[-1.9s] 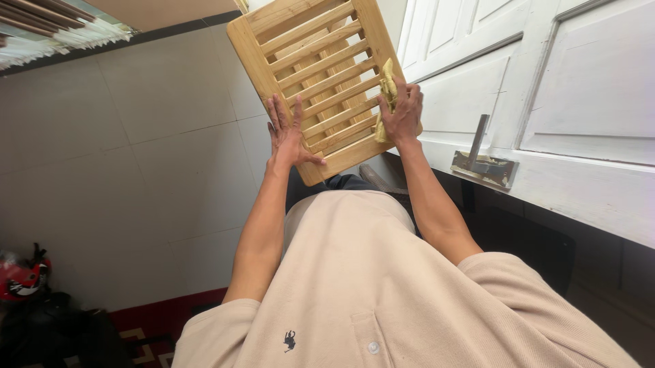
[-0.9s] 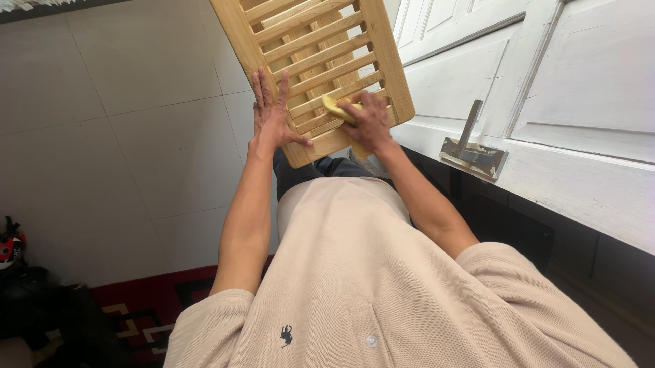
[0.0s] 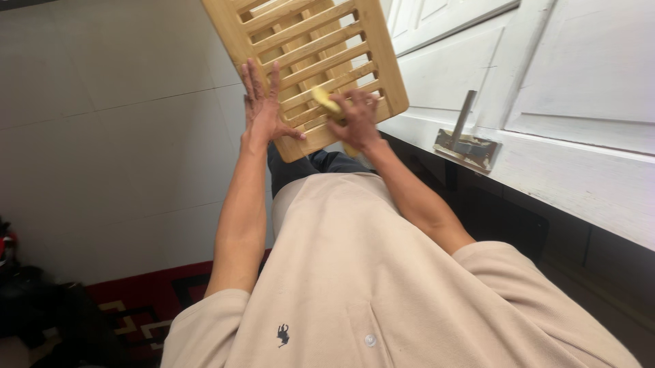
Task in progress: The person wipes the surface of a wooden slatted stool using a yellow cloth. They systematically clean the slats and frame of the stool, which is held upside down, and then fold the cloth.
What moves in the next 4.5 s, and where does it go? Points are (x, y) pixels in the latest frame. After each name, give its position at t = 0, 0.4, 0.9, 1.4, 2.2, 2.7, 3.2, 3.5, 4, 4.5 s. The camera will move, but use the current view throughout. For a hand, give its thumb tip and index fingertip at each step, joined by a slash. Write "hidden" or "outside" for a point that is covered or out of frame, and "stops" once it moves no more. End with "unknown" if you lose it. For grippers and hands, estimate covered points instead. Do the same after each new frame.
yellow cloth: (330, 105) (312, 120) (334, 109) (345, 99) (338, 7) (326, 15) (315, 51) (323, 52) (324, 50) (328, 35)
left hand: (303, 144)/(273, 63) (307, 138)/(278, 83) (308, 140)/(279, 91) (298, 139)/(267, 93) (306, 130)/(286, 84) (301, 117)/(279, 85) (296, 87)/(272, 80) (303, 93)/(269, 71) (300, 90)/(269, 70) (299, 75)/(270, 57)
right hand: (329, 122)/(330, 100) (313, 136)/(308, 113) (342, 122)/(331, 104) (351, 109)/(342, 93) (343, 17)/(339, 1) (329, 31)/(322, 14) (318, 58)/(312, 46) (322, 60)/(320, 48) (332, 71)/(318, 39) (333, 50)/(332, 29)

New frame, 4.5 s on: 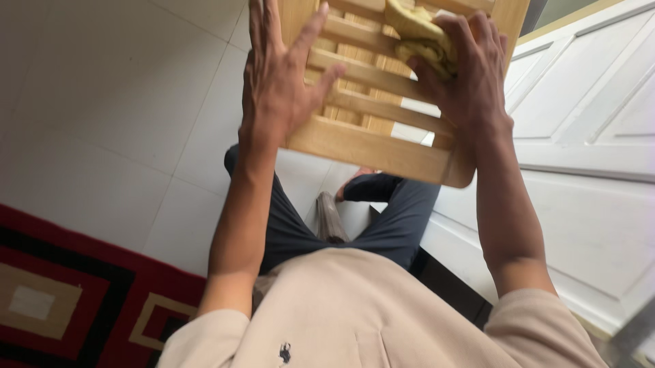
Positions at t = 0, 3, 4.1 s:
yellow cloth: (422, 37) (286, 104) (313, 112)
left hand: (338, 67)/(313, 3) (244, 70)/(248, 70) (260, 65)/(251, 77)
right hand: (412, 67)/(436, 31) (278, 122)/(288, 93) (307, 131)/(316, 108)

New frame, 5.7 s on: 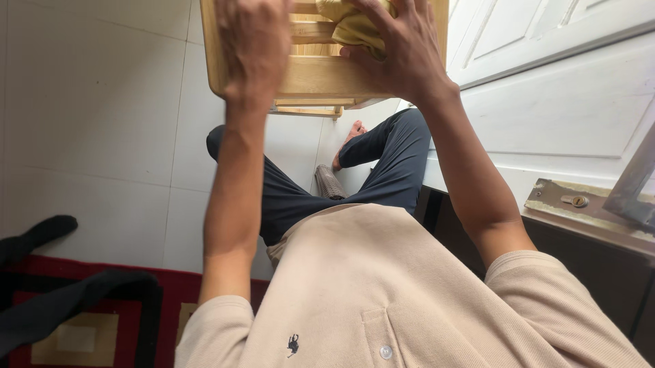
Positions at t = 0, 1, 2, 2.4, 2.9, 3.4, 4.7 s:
yellow cloth: (355, 25) hidden outside outside outside (411, 26) outside
left hand: outside/(275, 9) (376, 38)/outside (396, 42)/outside (397, 41)/outside (398, 40)/outside (393, 46)/outside (349, 17)/outside

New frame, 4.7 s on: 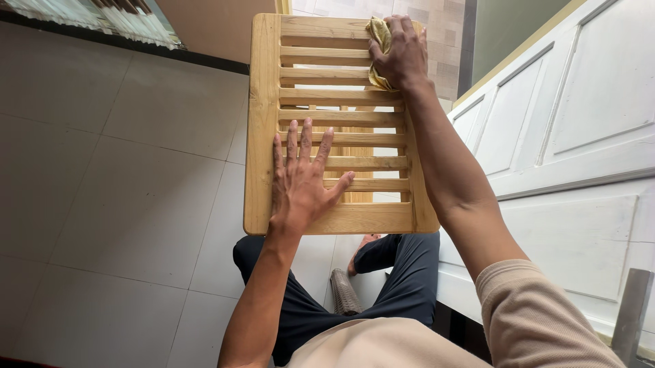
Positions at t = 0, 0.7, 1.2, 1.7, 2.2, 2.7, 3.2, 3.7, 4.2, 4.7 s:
yellow cloth: (380, 51) (376, 114) (364, 175) (362, 99) (368, 55) (369, 75) (381, 141) (359, 192) (337, 113) (329, 54)
left hand: (354, 174)/(332, 127) (353, 173)/(330, 128) (349, 172)/(331, 126) (349, 173)/(331, 128) (348, 172)/(330, 128) (346, 169)/(330, 128) (346, 166)/(328, 127) (315, 162)/(295, 130) stops
right hand: (377, 45)/(389, 23) (373, 118)/(382, 101) (352, 188)/(354, 152) (358, 96)/(354, 82) (367, 50)/(374, 30) (357, 82)/(354, 71) (359, 154)/(356, 131) (344, 203)/(342, 166) (326, 116)/(323, 89) (314, 42)/(314, 21)

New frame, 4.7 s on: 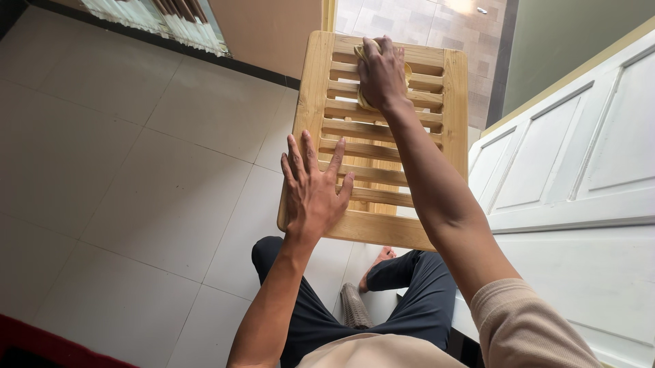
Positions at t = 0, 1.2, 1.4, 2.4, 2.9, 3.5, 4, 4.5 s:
yellow cloth: (375, 74) (383, 201) (371, 203) (351, 58) (353, 120) (371, 174) (396, 171) (438, 182)
left hand: (349, 173)/(342, 139) (328, 163)/(315, 129) (313, 165)/(292, 132) (305, 167)/(294, 134) (294, 191)/(281, 157) (305, 186)/(295, 139) (303, 189)/(346, 114) (296, 178)/(371, 129)
right hand: (362, 61)/(365, 42) (360, 212)/(356, 183) (352, 217)/(345, 187) (335, 45)/(337, 25) (334, 120)/(338, 103) (338, 202)/(340, 148) (387, 182)/(400, 147) (427, 187)/(459, 172)

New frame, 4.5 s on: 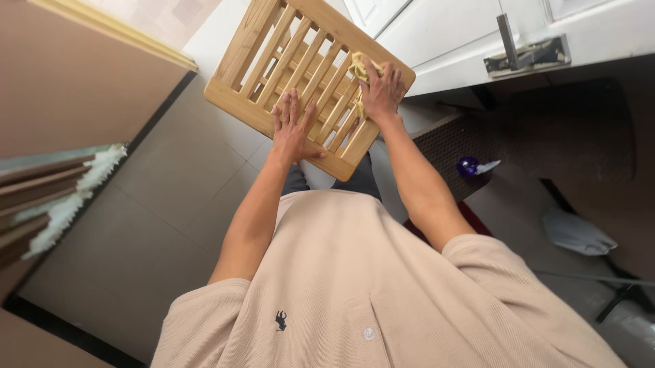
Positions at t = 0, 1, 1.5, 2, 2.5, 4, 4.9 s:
yellow cloth: (362, 76) (381, 85) (386, 73) (347, 136) (336, 144) (352, 50) (316, 146)
left hand: (322, 161)/(311, 102) (314, 170)/(313, 105) (315, 169)/(313, 104) (317, 167)/(312, 103) (315, 167)/(310, 103) (316, 144)/(274, 144) (340, 162)/(282, 136)
right hand: (361, 83)/(364, 59) (371, 95)/(384, 76) (377, 77)/(393, 64) (340, 144)/(350, 127) (329, 151)/(339, 133) (341, 58)/(351, 25) (324, 157)/(308, 139)

